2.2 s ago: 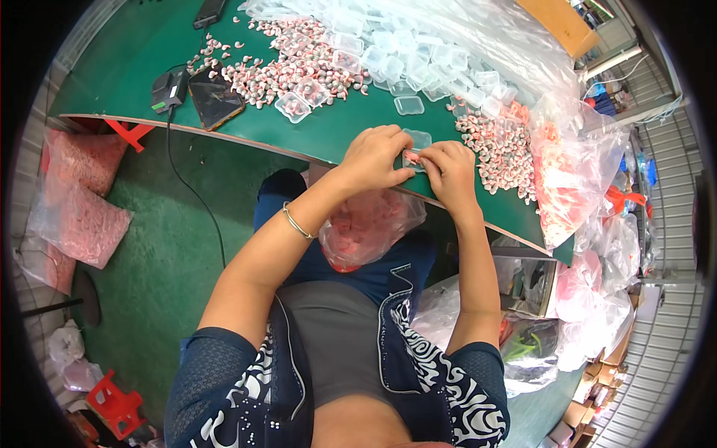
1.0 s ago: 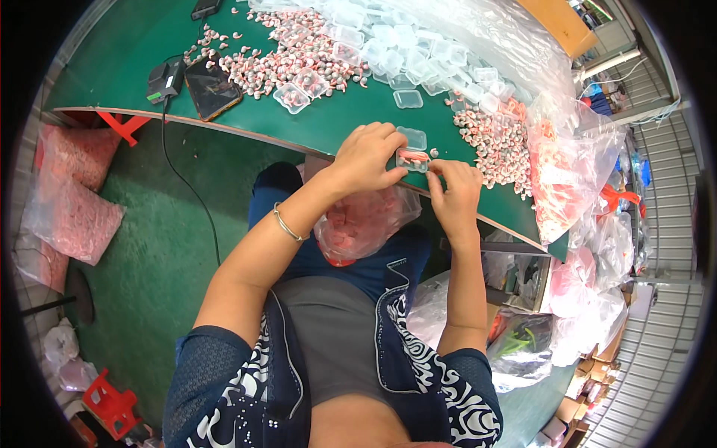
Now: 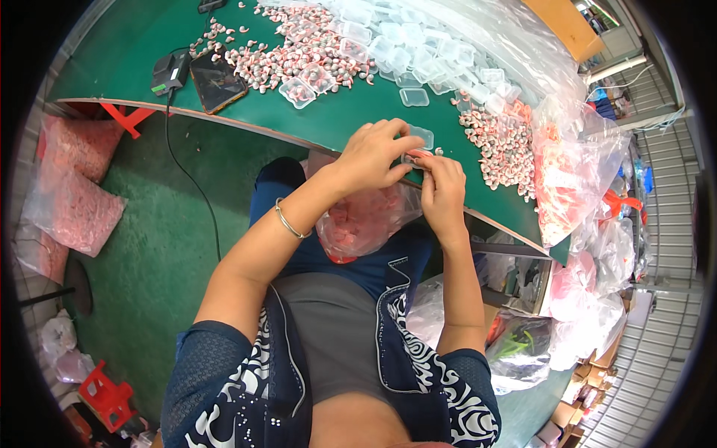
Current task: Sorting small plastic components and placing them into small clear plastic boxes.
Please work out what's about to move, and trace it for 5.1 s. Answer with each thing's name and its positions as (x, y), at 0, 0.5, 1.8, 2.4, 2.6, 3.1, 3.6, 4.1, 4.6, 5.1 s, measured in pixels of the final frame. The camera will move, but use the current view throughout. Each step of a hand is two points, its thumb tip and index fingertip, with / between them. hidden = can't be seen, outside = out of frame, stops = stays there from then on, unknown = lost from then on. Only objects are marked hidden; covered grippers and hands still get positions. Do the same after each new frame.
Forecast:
small clear plastic box: (418, 148) (419, 148) (419, 160) (416, 162) (418, 162) (416, 161) (415, 165) (403, 171) (387, 210) hidden
small clear plastic box: (412, 93) (412, 93) (412, 93) (412, 93) (412, 93) (412, 93) (412, 93) (412, 93) (408, 90) (409, 120)
left hand: (404, 168)/(418, 148) (403, 168)/(416, 162) (404, 169)/(408, 164) (385, 178)/(405, 163) (386, 176)/(407, 164) (383, 171)/(407, 165) (398, 172)/(416, 153) (394, 175)/(393, 163) (387, 212)/(385, 203) (367, 82)/(372, 75)
right hand: (426, 171)/(420, 161) (442, 171)/(441, 160) (426, 170)/(433, 160) (418, 177)/(428, 166) (419, 177)/(429, 166) (418, 176)/(429, 164) (415, 177)/(426, 164) (399, 178)/(406, 165) (401, 98)/(418, 88) (417, 124)/(422, 119)

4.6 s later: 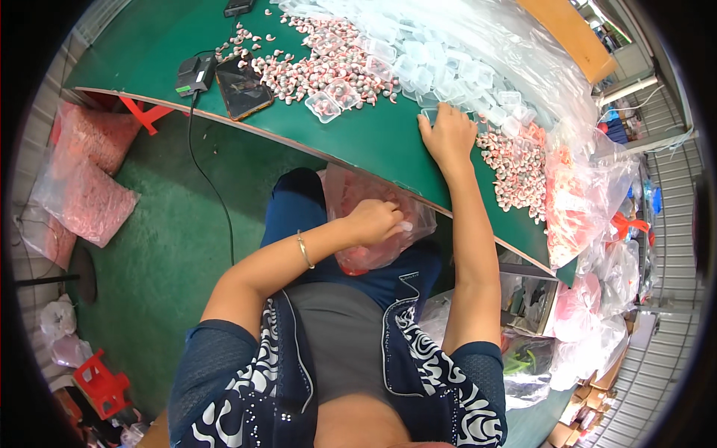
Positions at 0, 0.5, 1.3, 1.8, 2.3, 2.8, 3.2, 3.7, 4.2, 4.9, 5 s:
small clear plastic box: (430, 111) (431, 140) (425, 150) (425, 150) (422, 148) (427, 154) (427, 155) (427, 157) (427, 157) (429, 166) (430, 167)
pink cord bundle: hidden hidden hidden hidden hidden (527, 134) (524, 134) (458, 153) (427, 162) hidden hidden
small pink and grey plastic component: hidden hidden (452, 169) (455, 175) (441, 169) (424, 163) (433, 168) (433, 169) hidden hidden hidden
left hand: (403, 229)/(401, 219) (392, 101)/(397, 94) (391, 110)/(388, 106) (395, 114)/(396, 108) (417, 157)/(413, 151) (417, 171)/(418, 151) (417, 172)/(419, 152) (415, 176)/(419, 153) (416, 176)/(418, 153) (419, 173)/(422, 153) (421, 171)/(422, 155)
right hand: (424, 118)/(440, 110) (438, 145)/(443, 140) (452, 169)/(454, 162) (458, 174)/(457, 165) (428, 165)/(432, 163) (521, 134)/(524, 132) (525, 130)/(526, 133) (475, 157)/(474, 150) (447, 160)/(443, 150) (435, 179)/(439, 163) (434, 177)/(440, 161)

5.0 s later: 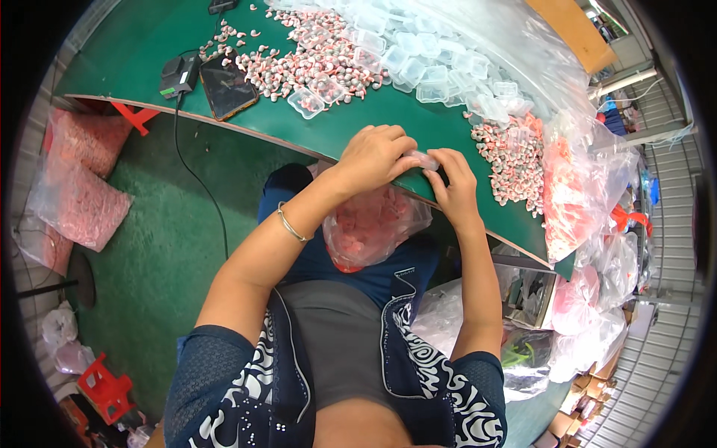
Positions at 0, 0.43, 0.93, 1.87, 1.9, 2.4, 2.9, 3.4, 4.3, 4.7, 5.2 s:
small clear plastic box: (421, 160) (419, 157) (402, 210) hidden hidden hidden hidden hidden hidden hidden hidden
small clear plastic box: hidden hidden (435, 107) (410, 155) stops
pink cord bundle: hidden hidden hidden hidden hidden hidden hidden hidden (490, 110) (493, 118) (474, 142)
left hand: (412, 165)/(412, 148) (417, 162)/(409, 155) (400, 222)/(396, 214) (364, 90)/(364, 90) (365, 91)/(364, 90) (392, 145)/(392, 138) (405, 168)/(404, 158) (405, 179)/(407, 152) stops
right hand: (426, 171)/(431, 154) (421, 161)/(420, 148) (442, 118)/(444, 113) (461, 124)/(467, 121) (460, 120)/(467, 118) (443, 151)/(443, 144) (424, 174)/(420, 165) (519, 116)/(530, 106) (485, 109)/(487, 104) (499, 109)/(499, 104) (477, 133)/(476, 130)

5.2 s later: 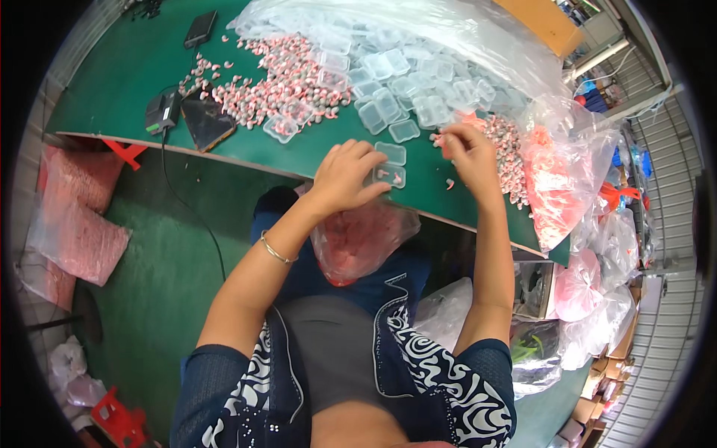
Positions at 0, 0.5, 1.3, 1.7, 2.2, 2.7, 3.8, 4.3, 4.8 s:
small clear plastic box: (390, 165) (390, 164) (391, 165) (391, 165) (395, 166) (396, 173) (391, 177) (385, 229) hidden
small clear plastic box: (403, 129) (403, 129) (403, 129) (403, 129) (403, 129) (403, 129) (403, 129) (404, 135) (400, 159)
small clear plastic box: (379, 110) (379, 110) (379, 110) (379, 110) (379, 110) (379, 110) (379, 110) (379, 110) (389, 140)
pink cord bundle: (447, 142) (419, 162) (388, 168) (389, 171) (393, 172) (396, 173) hidden hidden hidden
left hand: (385, 187)/(385, 160) (384, 188)/(383, 161) (385, 189)/(385, 161) (385, 189)/(385, 162) (387, 187)/(388, 147) (387, 188)/(387, 162) (387, 182)/(379, 171) (382, 233)/(379, 220) (324, 161)/(321, 150)
right hand: (449, 134)/(447, 131) (424, 170)/(425, 159) (400, 173)/(399, 168) (408, 169)/(400, 162) (410, 161)/(414, 147) (421, 183)/(419, 173) (391, 186)/(395, 175) (404, 151)/(403, 143) (396, 174)/(394, 169)

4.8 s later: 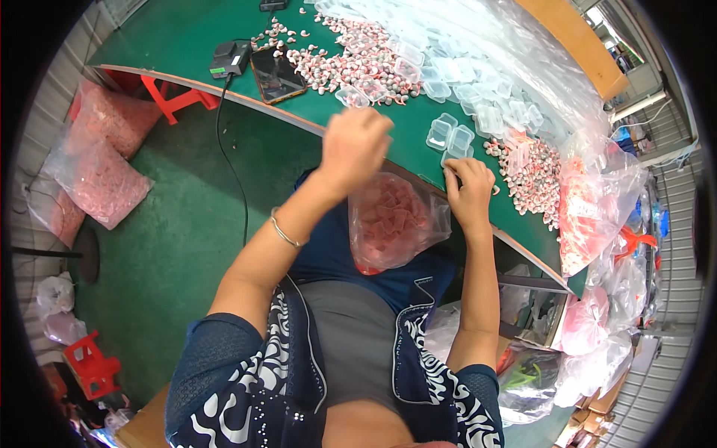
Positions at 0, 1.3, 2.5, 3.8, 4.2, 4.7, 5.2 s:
small clear plastic box: (453, 157) (457, 165) (461, 164) (459, 174) (457, 174) (459, 174) (462, 178)
pink cord bundle: hidden hidden hidden (482, 163) (454, 173) (457, 177) hidden
left hand: (384, 141)/(384, 130) (391, 97)/(395, 92) (452, 170)/(450, 164) (449, 185)/(450, 164) (448, 185)/(450, 163) (448, 187)/(457, 154) (454, 183)/(455, 167)
right hand: (446, 171)/(446, 165) (461, 181)/(462, 173) (466, 175)/(462, 169) (494, 165)/(494, 162) (470, 174)/(468, 170) (469, 168)/(475, 158) (462, 188)/(470, 174)

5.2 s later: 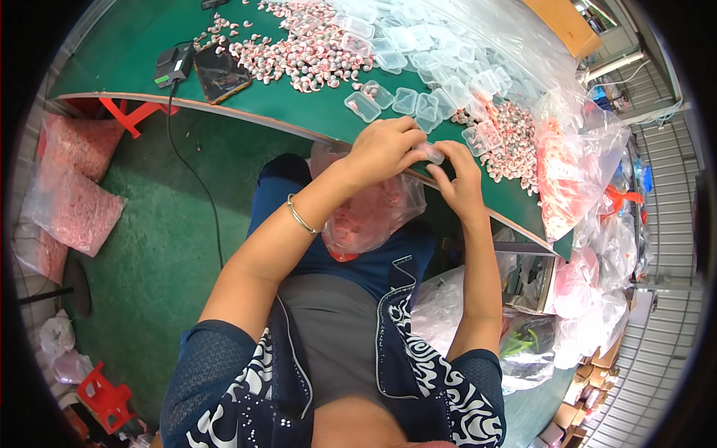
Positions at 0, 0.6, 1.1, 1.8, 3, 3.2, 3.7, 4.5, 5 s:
small clear plastic box: (429, 152) (422, 165) hidden hidden hidden hidden hidden hidden hidden
small clear plastic box: hidden hidden (459, 104) (433, 148) stops
left hand: (422, 157)/(422, 140) (414, 169)/(407, 160) (380, 203)/(375, 200) (355, 115)/(357, 106) (377, 130)/(373, 126) (371, 123)/(369, 119) (407, 147)/(418, 141) (403, 155)/(414, 144) (399, 155)/(410, 145)
right hand: (431, 162)/(438, 147) (432, 144)/(437, 126) (453, 115)/(456, 105) (445, 153)/(451, 143) (444, 159)/(444, 153) (438, 158)/(440, 152) (535, 119)/(540, 108) (563, 194)/(559, 191) (555, 205)/(549, 199)

